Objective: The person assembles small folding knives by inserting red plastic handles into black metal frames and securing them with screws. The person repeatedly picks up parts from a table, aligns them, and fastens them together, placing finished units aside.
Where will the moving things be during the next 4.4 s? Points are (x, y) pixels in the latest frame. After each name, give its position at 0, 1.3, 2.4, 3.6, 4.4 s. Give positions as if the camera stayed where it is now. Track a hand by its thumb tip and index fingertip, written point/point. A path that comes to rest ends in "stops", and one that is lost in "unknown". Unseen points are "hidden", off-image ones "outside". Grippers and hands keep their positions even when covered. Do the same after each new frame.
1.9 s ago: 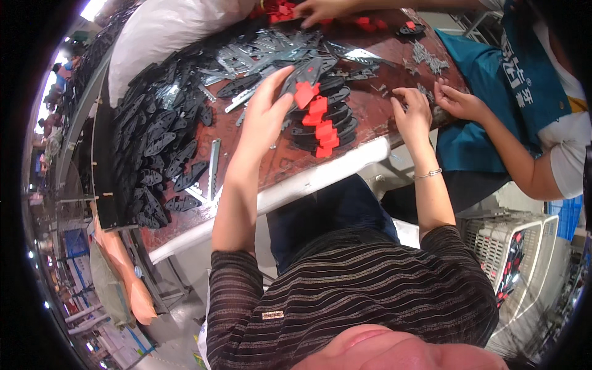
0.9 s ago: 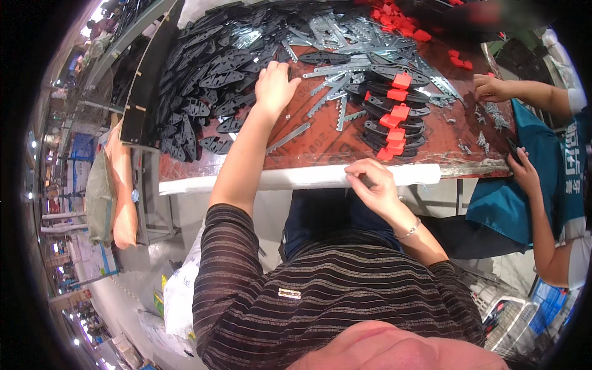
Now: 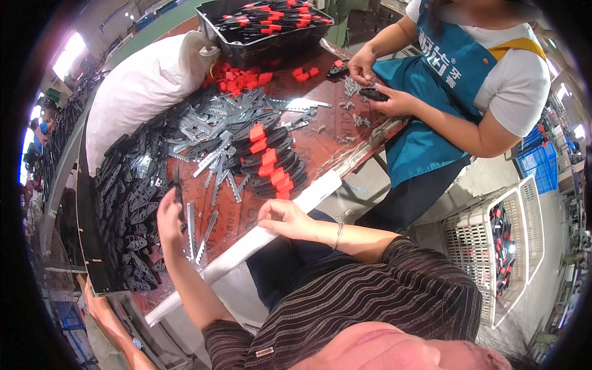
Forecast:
black oval knife frame: (177, 188) (249, 212) (246, 219) (226, 219) (240, 215)
red plastic handle: hidden hidden hidden (278, 82) (316, 137)
small metal spring: hidden (257, 212) (255, 226) (233, 217) hidden
left hand: (181, 204)/(180, 189) (260, 223)/(251, 208) (244, 220)/(251, 215) (223, 218)/(225, 207) (242, 212)/(242, 200)
right hand: (262, 225)/(263, 220) (259, 215)/(262, 211) (285, 153)/(277, 147) (280, 85)/(280, 77) (316, 142)/(317, 130)

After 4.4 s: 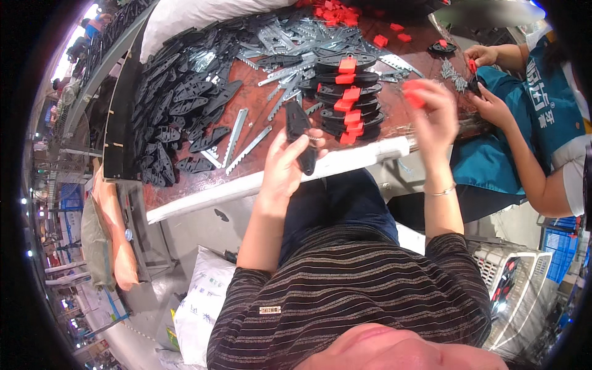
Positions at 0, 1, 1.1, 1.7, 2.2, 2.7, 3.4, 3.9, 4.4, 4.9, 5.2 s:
black oval knife frame: (300, 137) (322, 148) (316, 142) (324, 153) (330, 162) (328, 158) (308, 155) (321, 161) (326, 159) (301, 142) (289, 132)
red plastic handle: (414, 95) (346, 153) (344, 153) (345, 170) hidden hidden (324, 158) (325, 162) (327, 166) (309, 143) (296, 134)
left hand: (304, 135)/(308, 123) (333, 146)/(329, 130) (333, 147)/(327, 126) (337, 166)/(338, 144) (342, 169)/(338, 146) (342, 175)/(335, 148) (318, 162)/(315, 144) (330, 170)/(323, 146) (335, 168)/(322, 139) (302, 145)/(302, 134) (289, 133)/(283, 116)
right hand: (411, 100)/(419, 90) (347, 163)/(350, 142) (347, 162)/(356, 146) (348, 164)/(359, 120) (331, 164)/(326, 127) (331, 165)/(324, 130) (329, 160)/(339, 161) (318, 150)/(310, 133) (325, 135)/(323, 140) (381, 136)/(375, 132) (393, 131)/(392, 128)

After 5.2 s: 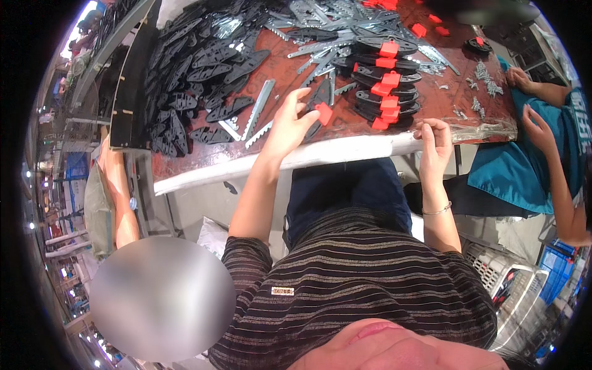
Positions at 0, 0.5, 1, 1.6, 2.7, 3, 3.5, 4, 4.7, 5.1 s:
black oval knife frame: (315, 111) (311, 81) (357, 10) (374, 23) (370, 27) stops
red plastic handle: (323, 114) (315, 85) (357, 16) (376, 27) stops
black oval knife frame: hidden hidden hidden hidden hidden hidden (217, 81) (317, 112) (360, 132) (363, 134)
left hand: (317, 112)/(312, 93) (324, 94)/(312, 71) (358, 29)/(352, 2) (361, 24)/(361, 10) (252, 109)/(247, 95) (216, 76)/(216, 56) (224, 77)/(218, 69) (321, 113)/(317, 90) (360, 138)/(356, 111) (357, 144)/(356, 120)
right hand: (426, 126)/(425, 123) (419, 123)/(419, 120) (413, 129)/(413, 127) (434, 127)/(434, 124) (429, 120)/(431, 115) (434, 117)/(439, 117) (430, 114)/(434, 110) (420, 123)/(422, 121) (371, 142)/(375, 139) (363, 150)/(372, 152)

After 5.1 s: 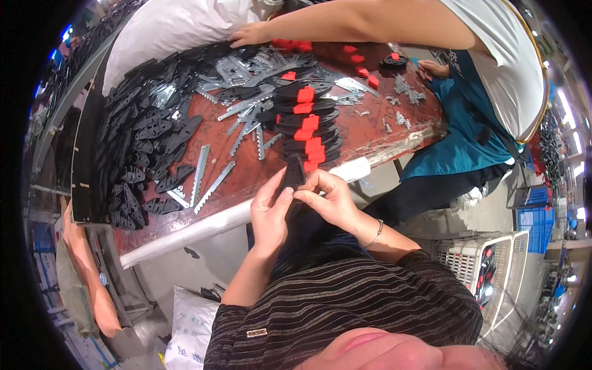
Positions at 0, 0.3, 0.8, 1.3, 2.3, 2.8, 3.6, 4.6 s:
black oval knife frame: (294, 180) (285, 175) (293, 193) (238, 176) (263, 186) (275, 197) (289, 194) (283, 193)
red plastic handle: (373, 81) (373, 81) (373, 81) (373, 81) (333, 174) (316, 197) stops
small metal spring: (297, 190) (291, 185) (307, 192) (244, 174) (272, 185) (284, 193) hidden hidden
left hand: (291, 191)/(286, 170) (284, 183)/(279, 163) (257, 170)/(288, 171) (236, 173)/(237, 161) (267, 188)/(264, 173) (283, 201)/(275, 185) (295, 198)/(286, 177) (292, 199)/(287, 183)
right hand: (298, 195)/(306, 194) (293, 190)/(300, 182) (316, 185)/(311, 174) (372, 100)/(376, 95) (325, 178)/(325, 167) (305, 201)/(307, 190) (308, 199)/(309, 190) (303, 197)/(308, 168)

